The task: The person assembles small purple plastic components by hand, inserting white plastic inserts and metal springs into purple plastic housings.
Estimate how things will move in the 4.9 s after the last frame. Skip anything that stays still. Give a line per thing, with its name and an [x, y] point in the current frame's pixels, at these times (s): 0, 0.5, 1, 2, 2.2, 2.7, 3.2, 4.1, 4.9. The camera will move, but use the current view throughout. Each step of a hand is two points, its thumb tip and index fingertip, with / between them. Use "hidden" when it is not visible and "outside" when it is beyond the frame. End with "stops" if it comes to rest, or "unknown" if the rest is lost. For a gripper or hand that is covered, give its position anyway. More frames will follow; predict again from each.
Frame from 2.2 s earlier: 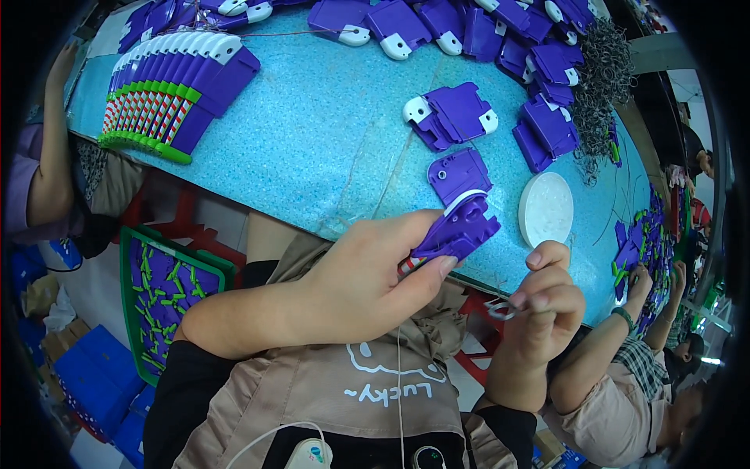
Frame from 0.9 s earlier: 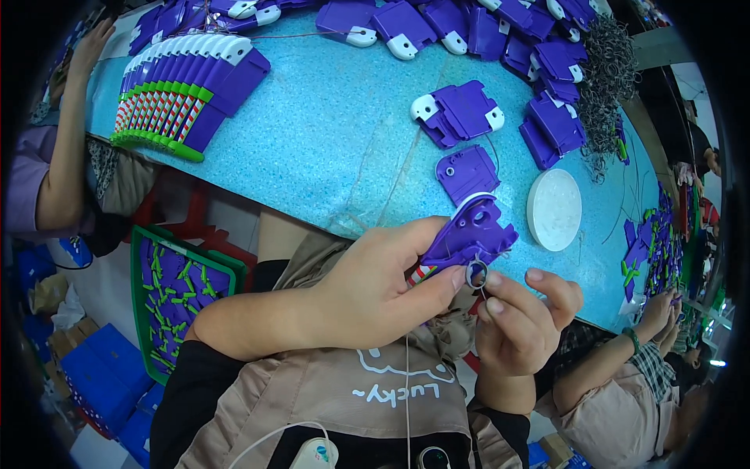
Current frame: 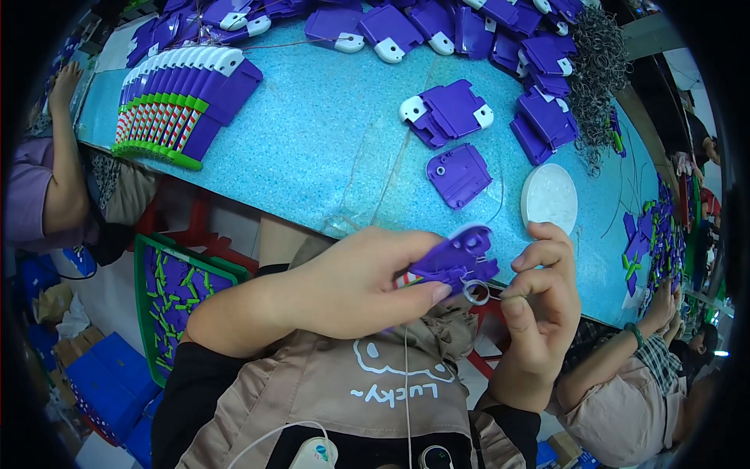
purple housing half with white tip: [457, 259] [458, 254] [446, 239] [403, 185] [393, 185] [408, 207] [418, 218] [446, 261] [458, 289]
metal torsion spring: [477, 292] [496, 281] [461, 272] [488, 245] [475, 244] [438, 273] [580, 226] [492, 266] [476, 277]
left hand: [444, 286]/[450, 265] [453, 291]/[463, 280] [440, 276]/[448, 259] [425, 230]/[426, 200] [428, 240]/[419, 190] [420, 270]/[416, 211] [411, 260]/[422, 231] [439, 299]/[445, 282] [435, 320]/[440, 303]
right hand: [493, 293]/[508, 289] [501, 278]/[518, 287] [473, 286]/[486, 280] [496, 255]/[487, 240] [486, 251]/[469, 241] [449, 284]/[455, 268] [591, 225]/[592, 231] [498, 255]/[513, 250] [499, 263]/[503, 199]

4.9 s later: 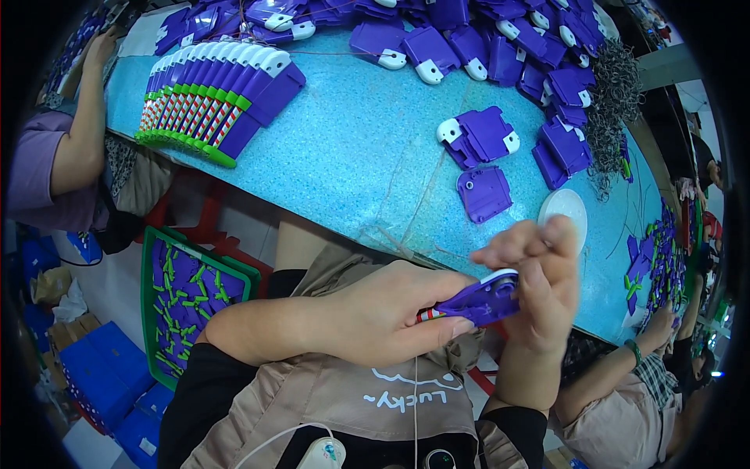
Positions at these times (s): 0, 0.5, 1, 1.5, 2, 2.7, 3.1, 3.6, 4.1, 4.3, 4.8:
purple housing half with white tip: [484, 299] [463, 251] [459, 275] [438, 38] outside outside outside [465, 26] [466, 30] [475, 24] [505, 21]
metal torsion spring: [504, 287] [481, 240] [479, 260] [420, 29] outside outside outside hidden hidden hidden hidden
left hand: [463, 326]/[466, 312] [448, 294]/[460, 268] [437, 313]/[450, 280] [449, 92]/[458, 91] [458, 16]/[467, 25] outside outside [475, 57]/[469, 44] [473, 60]/[465, 46] [482, 57]/[476, 43] [493, 59]/[489, 40]
right hand: [525, 276]/[531, 220] [454, 276]/[463, 266] [447, 291]/[468, 278] [597, 29]/[610, 18] [583, 3]/[588, 11] outside/[453, 4] outside outside outside/[481, 19] outside/[468, 3] unknown

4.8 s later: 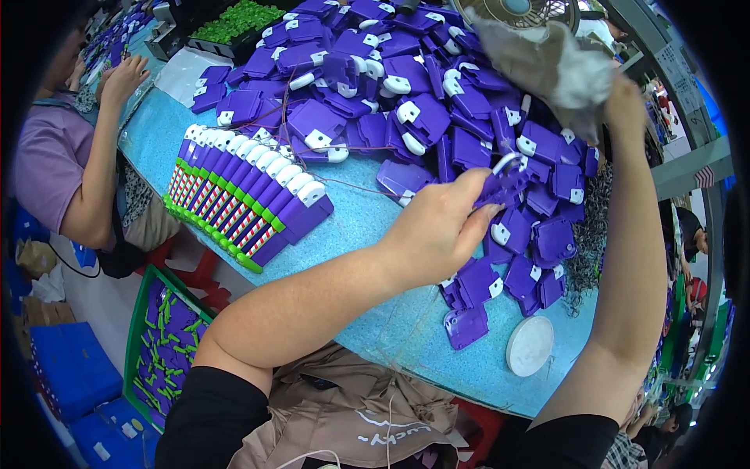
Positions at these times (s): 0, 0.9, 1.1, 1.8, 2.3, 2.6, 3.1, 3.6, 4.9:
purple housing half with white tip: [503, 184] [429, 361] [429, 380] [429, 399] [421, 378] [432, 398] [326, 202] [306, 213] [306, 213]
purple housing cover with white tip: [465, 326] [441, 386] [439, 394] [431, 410] [423, 391] [434, 403] [328, 211] [308, 218] [308, 218]
white cloth: [551, 68] hidden hidden hidden hidden hidden hidden hidden [573, 133]
purple housing half with white tip: [479, 283] [479, 283] [479, 283] [479, 283] [479, 283] [479, 283] [474, 273] [426, 378] [446, 383]
purple housing cover with white tip: [480, 280] [480, 280] [480, 280] [480, 280] [480, 280] [480, 280] [475, 267] [430, 376] [458, 338]
left hand: [485, 210]/[486, 188] [415, 401]/[435, 371] [424, 415]/[440, 383] [422, 424]/[429, 400] [418, 399]/[427, 372] [418, 386]/[439, 373] [340, 219]/[322, 198] [424, 406]/[455, 345] [429, 369]/[441, 379]
right hand: [607, 68]/[611, 74] [450, 391]/[470, 373] [449, 389]/[469, 376] [417, 421]/[439, 403] [411, 416]/[441, 384] [400, 448]/[457, 375] [423, 321]/[471, 275] [412, 395]/[419, 382] [578, 331]/[591, 319]

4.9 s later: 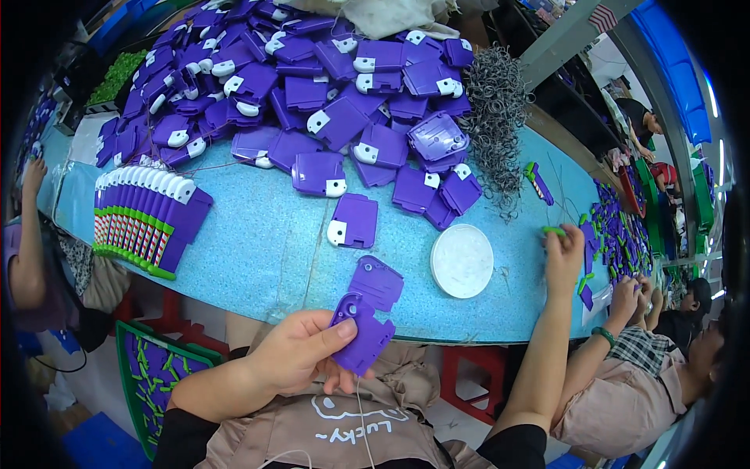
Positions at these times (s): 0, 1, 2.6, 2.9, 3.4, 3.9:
purple housing half with white tip: [361, 335] [363, 436] [368, 357] stops
purple striped insert with green end and wires: [554, 232] [320, 457] [350, 381] stops
left hand: [343, 324]/[369, 334] [361, 462]/[389, 444] [369, 387]/[371, 363] stops
right hand: [537, 244]/[548, 227] [389, 307]/[386, 292] [397, 340]/[415, 341] [401, 339]/[419, 336] [397, 343]/[415, 336] [396, 344]/[411, 337]

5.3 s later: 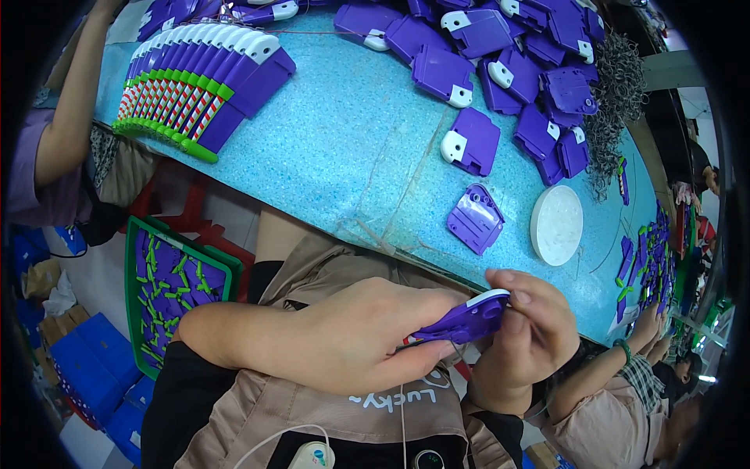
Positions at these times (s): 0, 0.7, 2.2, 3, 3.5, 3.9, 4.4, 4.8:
purple housing half with white tip: [471, 319] [465, 285] [477, 273] [419, 217] [431, 219] [407, 220] [389, 206] [349, 169]
purple striped insert with green end and wires: [412, 340] [394, 313] [420, 295] [378, 287] [396, 287] [381, 289] [375, 282] [338, 252]
metal torsion spring: hidden hidden hidden [616, 192] [598, 228] [591, 247] [570, 245] [570, 269]
left hand: [445, 353]/[456, 328] [441, 331]/[455, 311] [447, 309]/[460, 282] [420, 247]/[429, 221] [436, 250]/[435, 219] [413, 243]/[411, 219] [395, 230]/[392, 205] [348, 186]/[349, 171]
right hand: [496, 309]/[511, 297] [534, 286]/[544, 241] [459, 276]/[488, 235] [621, 191]/[613, 196] [602, 226]/[594, 241] [595, 249]/[592, 251] [573, 253]/[578, 252] [563, 275]/[574, 277]

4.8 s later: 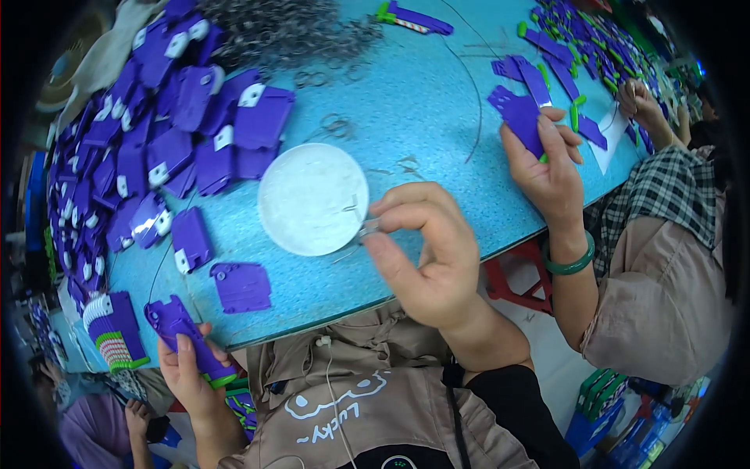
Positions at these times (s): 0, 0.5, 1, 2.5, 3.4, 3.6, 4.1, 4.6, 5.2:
purple housing half with white tip: [176, 325] [167, 330] [164, 336] [260, 343] [266, 371] [214, 342] [232, 337] [240, 339] [228, 371]
purple housing cover with white tip: [241, 287] [241, 287] [241, 287] [241, 287] [241, 287] [236, 281] [267, 373] [273, 373] [246, 371]
purple striped insert with green end and wires: [213, 368] [205, 374] [203, 376] [257, 374] [257, 394] [224, 380] hidden hidden [224, 399]
metal torsion spring: [368, 227] [364, 263] [369, 268] [278, 324] [239, 371] [203, 328] [225, 324] [228, 322] hidden
left hand: [179, 336]/[182, 321] [168, 341]/[171, 329] [164, 345]/[167, 333] [266, 375]/[277, 352] [265, 396]/[268, 376] [232, 380]/[234, 354] [244, 373]/[229, 336] [250, 379]/[241, 335] [220, 394]/[216, 359]
right hand: [368, 243]/[385, 229] [370, 272]/[382, 248] [371, 275]/[392, 251] [279, 338]/[282, 326] [235, 367]/[222, 338] [253, 333]/[217, 280] [292, 388]/[221, 367] [268, 392]/[260, 359] [250, 390]/[252, 362]

